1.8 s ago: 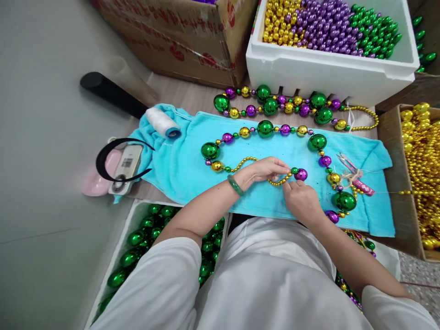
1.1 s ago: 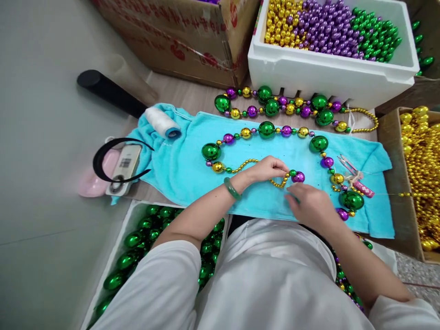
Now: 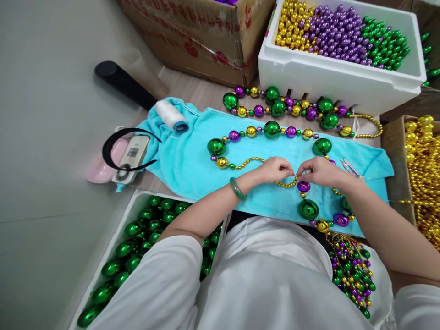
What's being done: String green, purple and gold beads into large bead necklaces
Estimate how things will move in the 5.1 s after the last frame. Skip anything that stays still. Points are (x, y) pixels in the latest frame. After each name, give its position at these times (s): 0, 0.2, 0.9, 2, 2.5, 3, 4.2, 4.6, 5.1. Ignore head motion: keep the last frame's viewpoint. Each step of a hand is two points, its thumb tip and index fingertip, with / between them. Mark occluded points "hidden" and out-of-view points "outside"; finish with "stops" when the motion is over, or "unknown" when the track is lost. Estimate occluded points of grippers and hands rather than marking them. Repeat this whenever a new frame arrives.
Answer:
left hand: (291, 174)/(293, 177) (291, 169)/(291, 172) (290, 165)/(290, 168) (294, 177)/(293, 179) (297, 195)/(296, 197) (293, 194)/(300, 189) (287, 163)/(284, 170) (282, 162)/(276, 168) (287, 179)/(290, 183)
right hand: (299, 178)/(296, 179) (298, 178)/(293, 177) (297, 177)/(296, 170) (298, 182)/(294, 181) (297, 183)/(299, 180) (298, 184)/(298, 181) stops

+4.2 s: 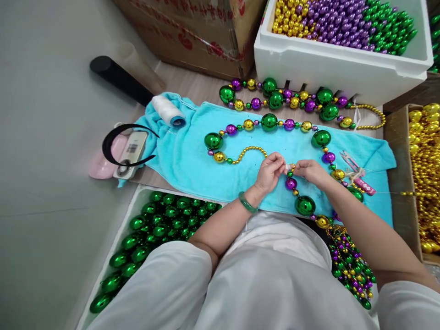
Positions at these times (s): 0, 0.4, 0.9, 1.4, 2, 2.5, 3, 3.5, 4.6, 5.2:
large green, purple and gold bead necklace: (290, 171) (287, 171) (289, 174) (283, 162) (272, 156) (274, 163) stops
left hand: (284, 156)/(281, 163) (279, 155)/(273, 161) (285, 172)/(287, 177) (280, 164)/(279, 170) (268, 158)/(269, 164) (270, 165)/(271, 171) (270, 164)/(271, 171) (271, 164)/(272, 169) (271, 164)/(272, 171) (260, 151)/(262, 153)
right hand: (293, 172)/(295, 173) (292, 172)/(293, 174) (290, 174)/(293, 176) (285, 162)/(284, 164) (275, 158)/(271, 161) (278, 163)/(278, 168) (285, 151)/(289, 153) (291, 138)/(295, 145) (289, 143)/(300, 149) (279, 151)/(286, 157)

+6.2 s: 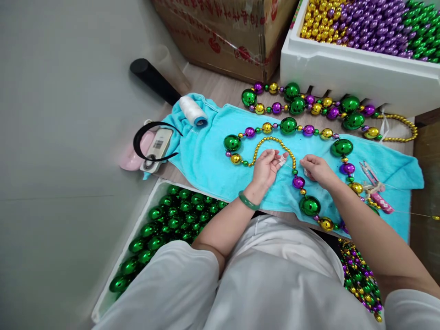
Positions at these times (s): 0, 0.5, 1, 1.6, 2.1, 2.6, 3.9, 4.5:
large green, purple and gold bead necklace: (294, 169) (295, 172) (297, 171) (300, 174) (309, 171) (303, 165) (298, 170) (300, 171)
left hand: (274, 151)/(274, 154) (276, 155)/(276, 159) (290, 165)/(291, 170) (298, 174)/(295, 178) (305, 175)/(300, 177) (298, 171)/(298, 172) (294, 171)/(295, 176) (292, 172)/(295, 173)
right hand: (297, 160)/(305, 166) (299, 162)/(307, 167) (305, 153)/(313, 159) (294, 156)/(298, 163) (277, 192)/(274, 192) (293, 179)/(294, 179) (317, 155)/(324, 160) (300, 170)/(304, 172)

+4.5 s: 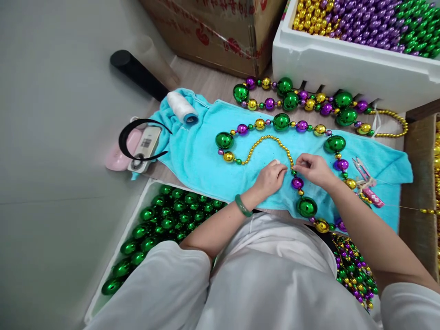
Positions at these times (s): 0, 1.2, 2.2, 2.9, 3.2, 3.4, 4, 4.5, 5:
left hand: (285, 170)/(289, 170) (271, 165)/(284, 160) (292, 154)/(300, 151) (298, 156)/(297, 159) (296, 155)/(296, 160) (296, 155)/(296, 160) (294, 156)/(298, 154) (291, 157)/(300, 156) (287, 157)/(291, 158)
right hand: (293, 167)/(297, 169) (302, 154)/(308, 154) (306, 156)/(304, 159) (300, 149)/(296, 149) (303, 152)/(300, 151) (300, 153)/(296, 155) (302, 158)/(298, 157) (297, 158)/(291, 155) (312, 154)/(314, 153)

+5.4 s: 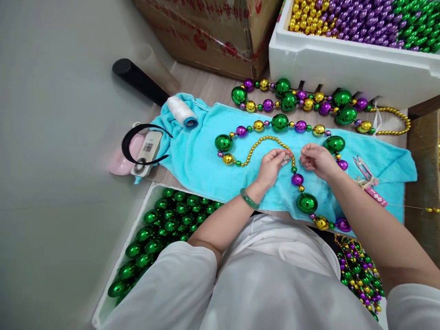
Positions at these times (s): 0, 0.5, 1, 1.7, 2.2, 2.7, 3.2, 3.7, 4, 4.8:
left hand: (285, 153)/(287, 154) (286, 146)/(287, 148) (290, 154)/(290, 158) (302, 157)/(303, 162) (300, 155)/(303, 158) (296, 158)/(303, 155) (292, 154)/(301, 154) (293, 154)/(297, 150) (292, 156)/(294, 155) (287, 142)/(285, 146)
right hand: (299, 152)/(305, 151) (300, 152)/(308, 151) (307, 152)/(314, 150) (306, 151)/(304, 153) (302, 154)/(302, 152) (304, 157)/(301, 158) (296, 155)/(293, 152) (297, 159)/(300, 159) (305, 159)/(308, 159) (308, 145)/(316, 150)

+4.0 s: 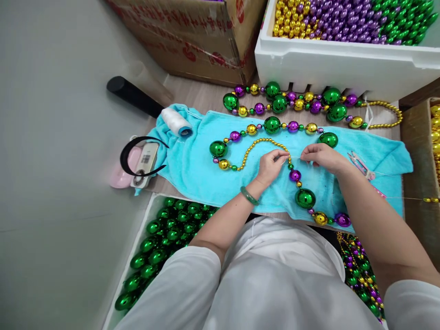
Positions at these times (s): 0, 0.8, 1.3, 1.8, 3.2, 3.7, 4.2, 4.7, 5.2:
large green, purple and gold bead necklace: (290, 163) (289, 163) (289, 163) (287, 162) (294, 164) (308, 166) (303, 167) (343, 131) (295, 164)
left hand: (287, 157)/(289, 156) (281, 144)/(278, 148) (286, 145)/(281, 150) (284, 145)/(280, 151) (297, 162)/(297, 166) (318, 158)/(314, 162) (314, 163)/(316, 153) (279, 90)/(272, 94) (260, 165)/(255, 164)
right hand: (300, 159)/(303, 159) (301, 145)/(310, 149) (303, 142)/(314, 144) (304, 140)/(315, 145) (334, 135)/(332, 131) (358, 164)/(361, 162) (309, 174)/(309, 171) (377, 160)/(368, 137) (301, 175)/(303, 165)

